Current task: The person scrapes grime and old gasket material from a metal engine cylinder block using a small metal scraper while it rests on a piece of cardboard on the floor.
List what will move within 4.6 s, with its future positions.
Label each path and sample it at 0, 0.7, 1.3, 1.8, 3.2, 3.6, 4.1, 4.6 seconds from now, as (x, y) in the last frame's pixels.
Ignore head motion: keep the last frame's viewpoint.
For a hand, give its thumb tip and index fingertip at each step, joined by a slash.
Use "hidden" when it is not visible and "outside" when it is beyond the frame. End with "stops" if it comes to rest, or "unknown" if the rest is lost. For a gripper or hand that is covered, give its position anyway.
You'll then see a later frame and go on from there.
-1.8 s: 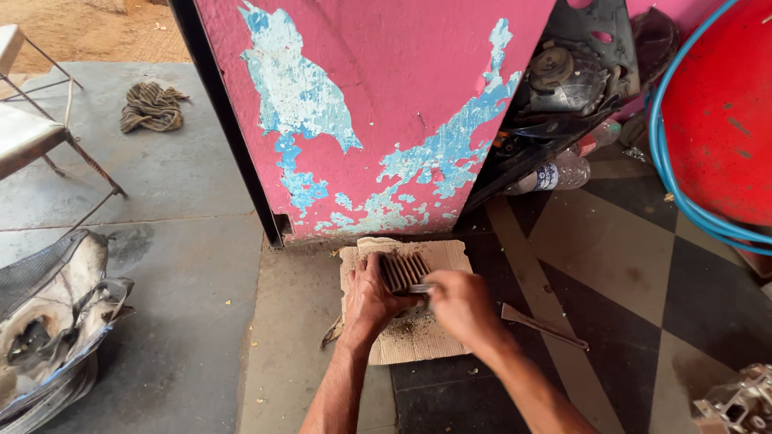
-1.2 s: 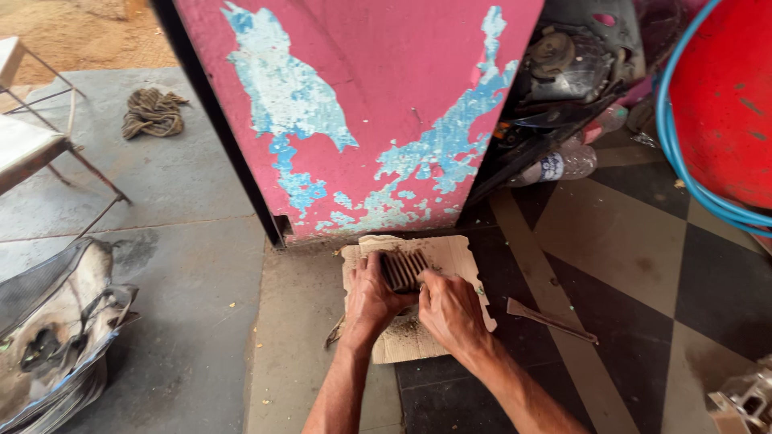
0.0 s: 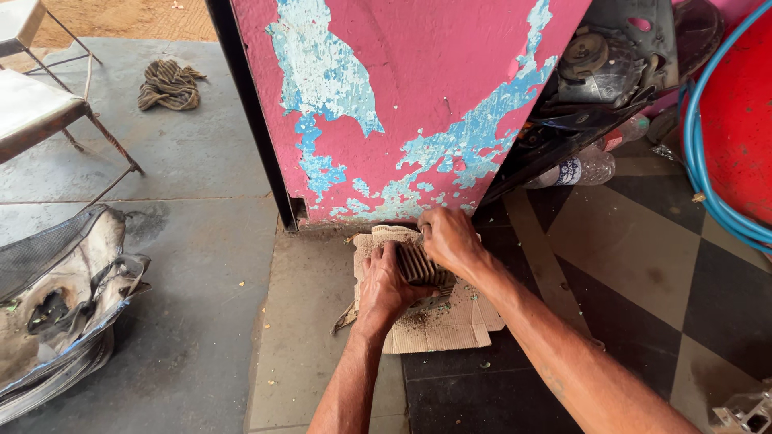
left hand: (436, 300)/(400, 250) (422, 289)/(400, 248) (432, 296)/(399, 250) (423, 288)/(398, 249) (435, 297)/(399, 249) stops
right hand: (431, 228)/(422, 227) (438, 278)/(433, 279) (438, 268)/(434, 268) (431, 260)/(424, 254) (456, 239)/(444, 233) (450, 261)/(439, 254) (447, 260)/(440, 264) (440, 245)/(432, 250)

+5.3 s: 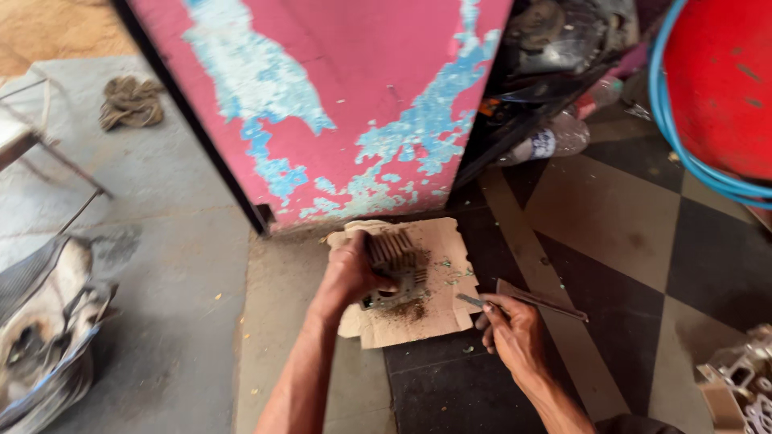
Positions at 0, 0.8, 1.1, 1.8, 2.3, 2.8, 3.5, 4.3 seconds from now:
finned metal engine cylinder block: (392, 265) (379, 258) (384, 255) (399, 281) (399, 275) (379, 297) (389, 278) (387, 276)
small flat metal scraper blade: (473, 301) (457, 298) (455, 297) (471, 277) (467, 274) (443, 301) (453, 290) (453, 284)
left hand: (392, 289)/(369, 247) (378, 253)/(339, 222) (384, 260)/(354, 234) (395, 277)/(387, 278) (399, 289)/(372, 235) (380, 309)/(349, 263) (392, 307)/(360, 248) (396, 307)/(360, 255)
right hand: (487, 310)/(477, 300) (470, 302)/(461, 295) (470, 303)/(461, 297) (486, 282)/(476, 275) (482, 289)/(474, 283) (460, 306)/(456, 309) (469, 296)/(462, 296) (466, 294)/(461, 282)

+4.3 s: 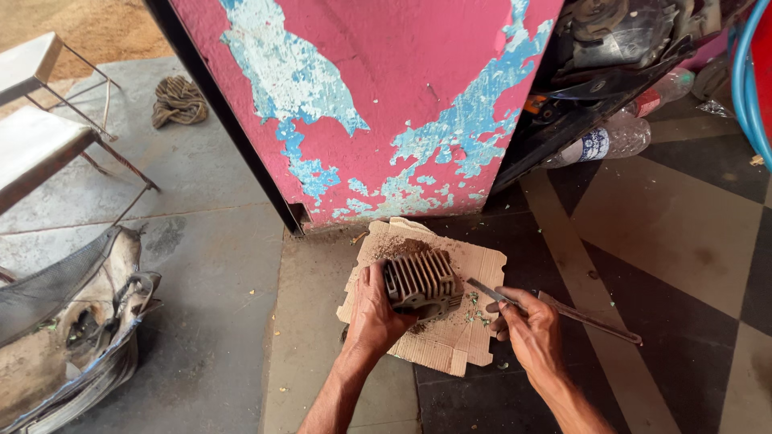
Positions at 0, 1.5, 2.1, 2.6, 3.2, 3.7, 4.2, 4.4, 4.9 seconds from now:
finned metal engine cylinder block: (417, 282) (420, 298) (430, 305) (425, 288) (422, 300) (422, 311) (422, 288) (421, 279) (419, 280)
small flat metal scraper blade: (489, 292) (495, 294) (478, 301) (452, 264) (439, 241) (461, 290) (461, 282) (454, 268) (449, 291)
left hand: (426, 315)/(389, 259) (422, 337)/(390, 287) (426, 340)/(394, 284) (395, 314)/(397, 268) (427, 351)/(404, 295) (409, 361)/(392, 306) (414, 333)/(382, 295) (414, 323)/(392, 305) (410, 329)/(393, 308)
right hand: (502, 303)/(497, 290) (509, 307)/(500, 300) (493, 307)/(484, 307) (462, 282)/(451, 279) (454, 250)/(450, 253) (477, 297)/(470, 297) (477, 292)/(472, 298) (476, 280)/(470, 281) (516, 283)/(524, 245)

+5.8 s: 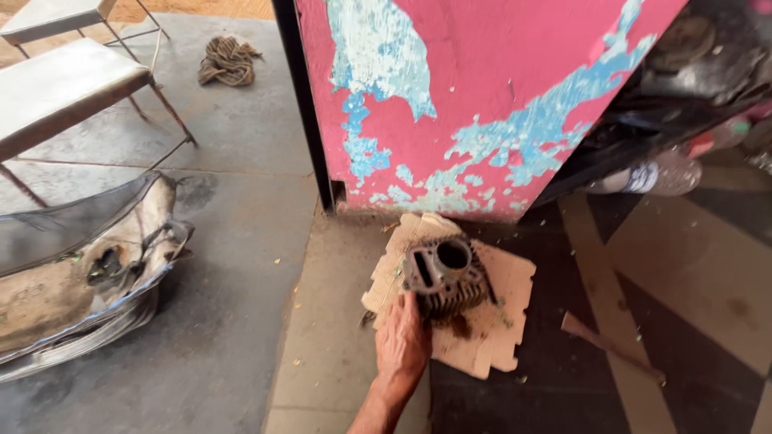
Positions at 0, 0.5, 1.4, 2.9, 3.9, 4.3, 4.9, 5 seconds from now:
finned metal engine cylinder block: (445, 276) (437, 268) (441, 263) (436, 259) (440, 256) stops
small flat metal scraper blade: (489, 286) (489, 286) (489, 286) (492, 263) (462, 260) hidden hidden hidden
left hand: (425, 322)/(414, 291) (421, 318)/(407, 291) (435, 312)/(406, 230) (414, 229)/(402, 225) (417, 228)/(409, 226) stops
right hand: (498, 281)/(499, 256) (497, 274)/(498, 255) (494, 302)/(487, 291) (485, 283)/(480, 275) (480, 285)/(471, 268) (479, 296)/(465, 274) (489, 286)/(476, 271) (484, 287)/(472, 269)

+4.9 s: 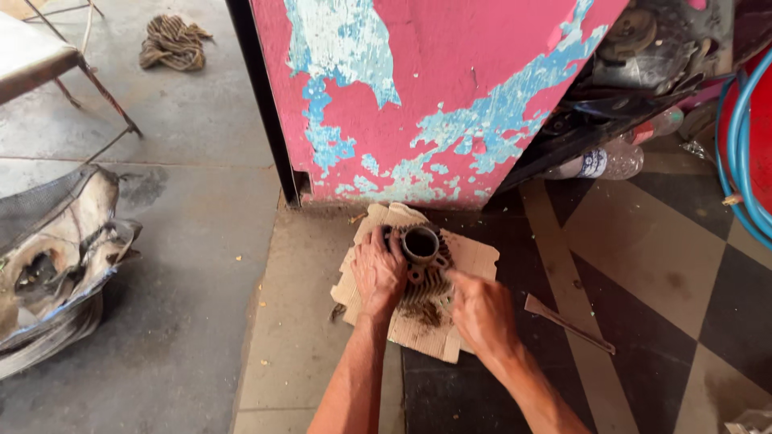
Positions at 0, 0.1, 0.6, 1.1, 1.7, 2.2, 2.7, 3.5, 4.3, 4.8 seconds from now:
small flat metal scraper blade: hidden hidden hidden (435, 276) hidden hidden (441, 264) hidden (437, 268) (450, 270)
left hand: (397, 233)/(387, 229) (397, 236)/(387, 232) (396, 233)/(383, 228) (394, 233)/(387, 231) (406, 293)/(399, 250) (395, 293)/(396, 253) (387, 294)/(397, 250) (394, 292)/(398, 247) stops
right hand: (466, 289)/(452, 275) (460, 290)/(448, 273) (458, 296)/(445, 275) (450, 295)/(443, 280) (445, 293)/(436, 288) (447, 289)/(442, 278) (454, 281)/(449, 266) (456, 310)/(448, 314) (449, 272)/(440, 263) (457, 274)/(449, 264)

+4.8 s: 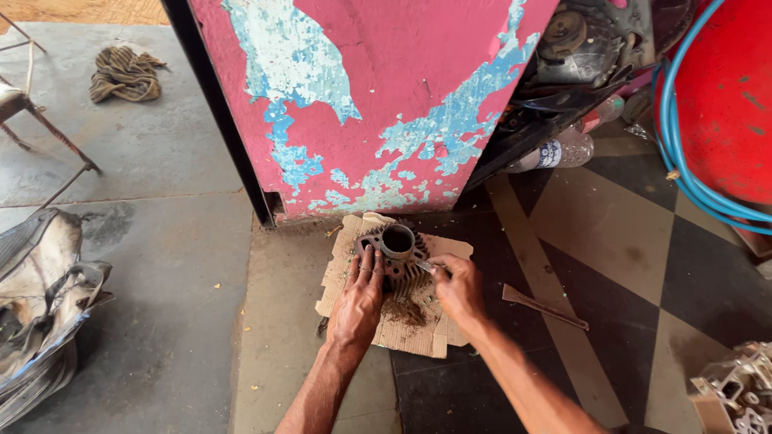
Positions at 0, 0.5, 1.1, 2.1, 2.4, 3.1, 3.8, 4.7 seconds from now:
small flat metal scraper blade: (427, 266) (433, 309) (436, 303) (451, 281) (435, 264) stops
long rusty metal chisel: (543, 307) (543, 307) (545, 328) stops
right hand: (435, 269)/(426, 261) (451, 314)/(444, 297) (535, 322)/(540, 312) (461, 289)/(449, 266) (448, 282)/(443, 267) (451, 276)/(442, 262) (451, 281)/(441, 268) (446, 273)/(440, 261)

